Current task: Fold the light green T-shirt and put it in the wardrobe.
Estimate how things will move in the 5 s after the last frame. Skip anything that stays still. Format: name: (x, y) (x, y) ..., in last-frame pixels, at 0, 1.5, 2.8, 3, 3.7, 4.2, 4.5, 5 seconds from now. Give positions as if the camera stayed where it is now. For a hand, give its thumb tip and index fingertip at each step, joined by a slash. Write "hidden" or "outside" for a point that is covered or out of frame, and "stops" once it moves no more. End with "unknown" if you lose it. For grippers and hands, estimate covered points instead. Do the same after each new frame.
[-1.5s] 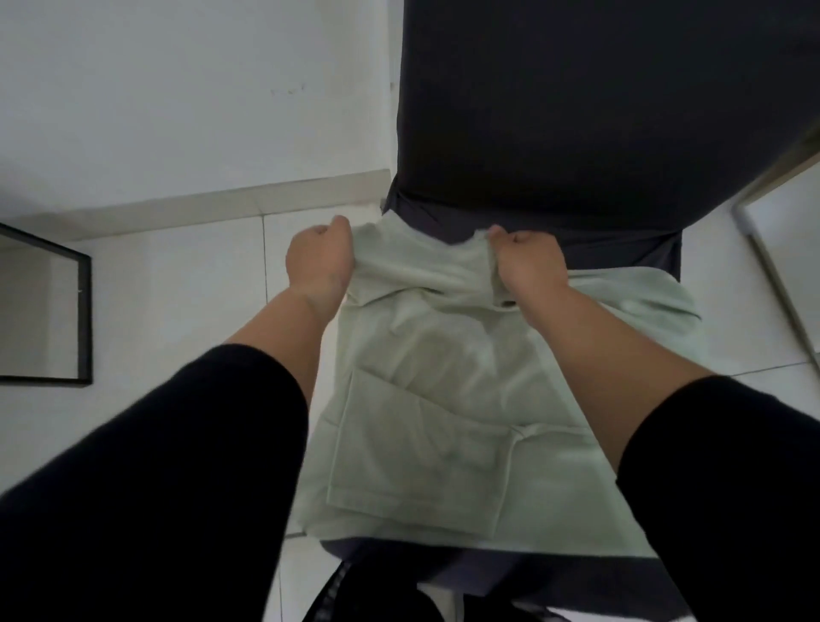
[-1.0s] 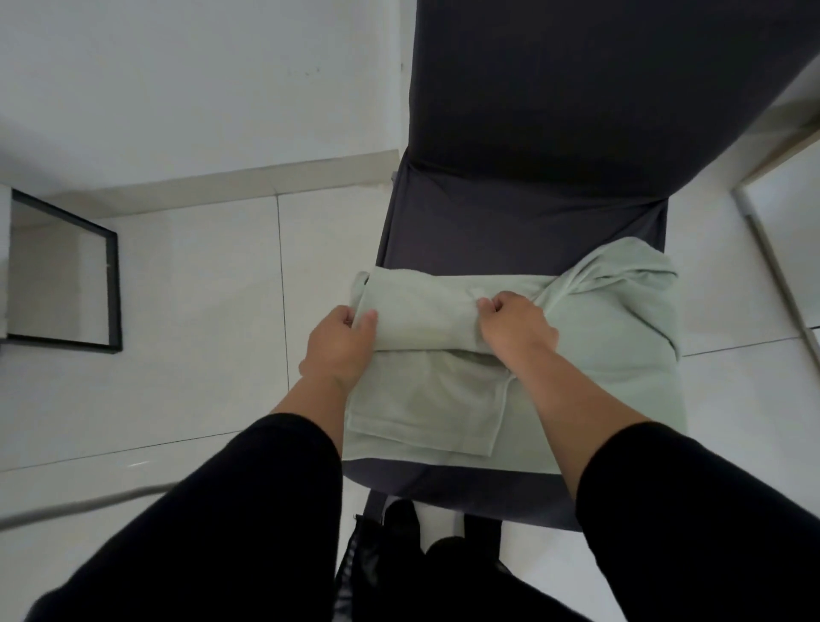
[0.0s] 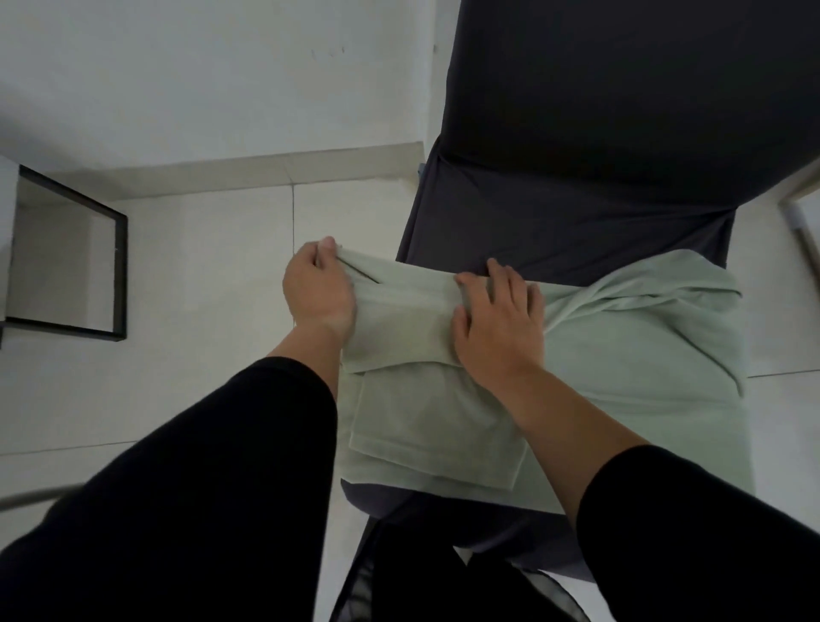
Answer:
light green T-shirt: (545, 378) (526, 389) (538, 394) (537, 385) (554, 382) (571, 373) (547, 376) (568, 385)
left hand: (317, 239)/(336, 257) (315, 290)/(331, 283) (586, 327)/(572, 294) (612, 311)/(605, 280) (702, 379)/(678, 354) (704, 349)/(663, 329) (727, 363)/(683, 348) (737, 414)/(703, 430)
right hand: (463, 304)/(463, 272) (349, 304)/(347, 288) (663, 295)/(631, 277) (707, 298)/(685, 277) (725, 333)/(693, 304) outside (739, 386)/(747, 340) (808, 427)/(808, 417)

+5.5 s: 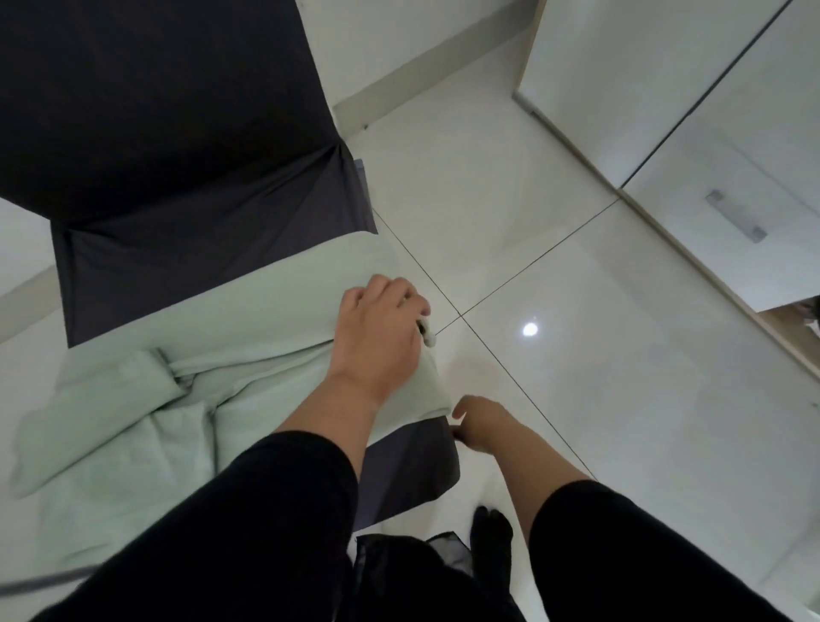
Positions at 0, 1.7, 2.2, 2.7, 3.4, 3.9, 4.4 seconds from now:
light green T-shirt: (243, 385) (204, 390) (163, 420) (128, 445) (154, 435) (138, 445) (154, 437)
left hand: (406, 323)/(424, 314) (280, 156)/(323, 184) unknown

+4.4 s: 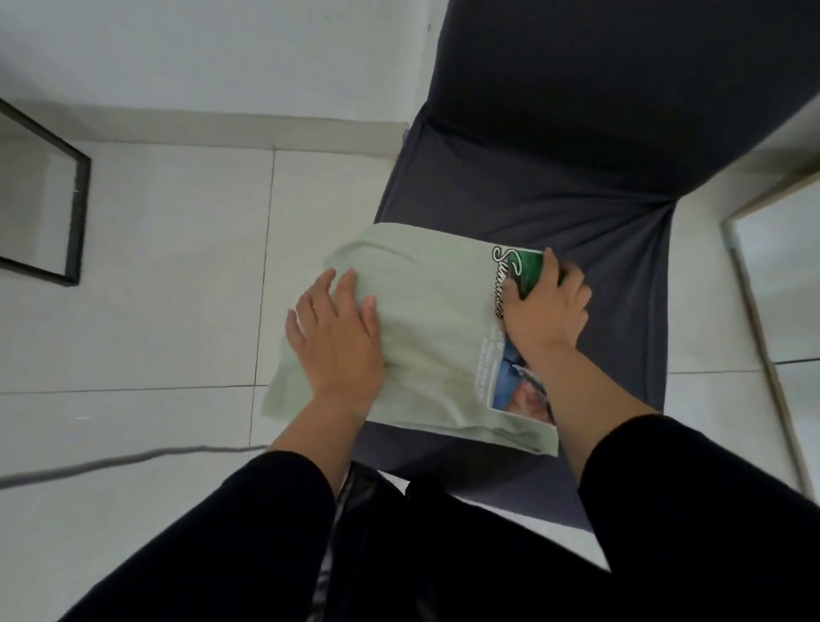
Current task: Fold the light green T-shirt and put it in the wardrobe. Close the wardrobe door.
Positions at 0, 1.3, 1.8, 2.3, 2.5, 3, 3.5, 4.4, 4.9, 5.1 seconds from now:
light green T-shirt: (423, 336) hidden hidden hidden hidden hidden outside outside stops

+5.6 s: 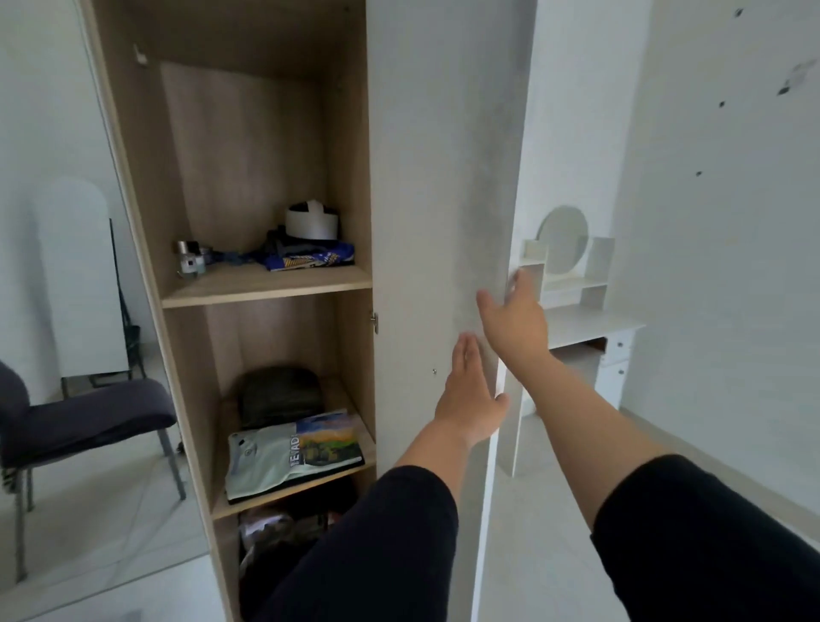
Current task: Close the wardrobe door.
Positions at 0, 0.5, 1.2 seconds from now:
white wardrobe door: (446, 295) (363, 316) (299, 264)
left hand: (511, 391)/(473, 330) (367, 388)/(357, 372) (162, 350)/(153, 320)
right hand: (491, 293)/(510, 277) (376, 320)/(354, 293) (194, 347)/(169, 283)

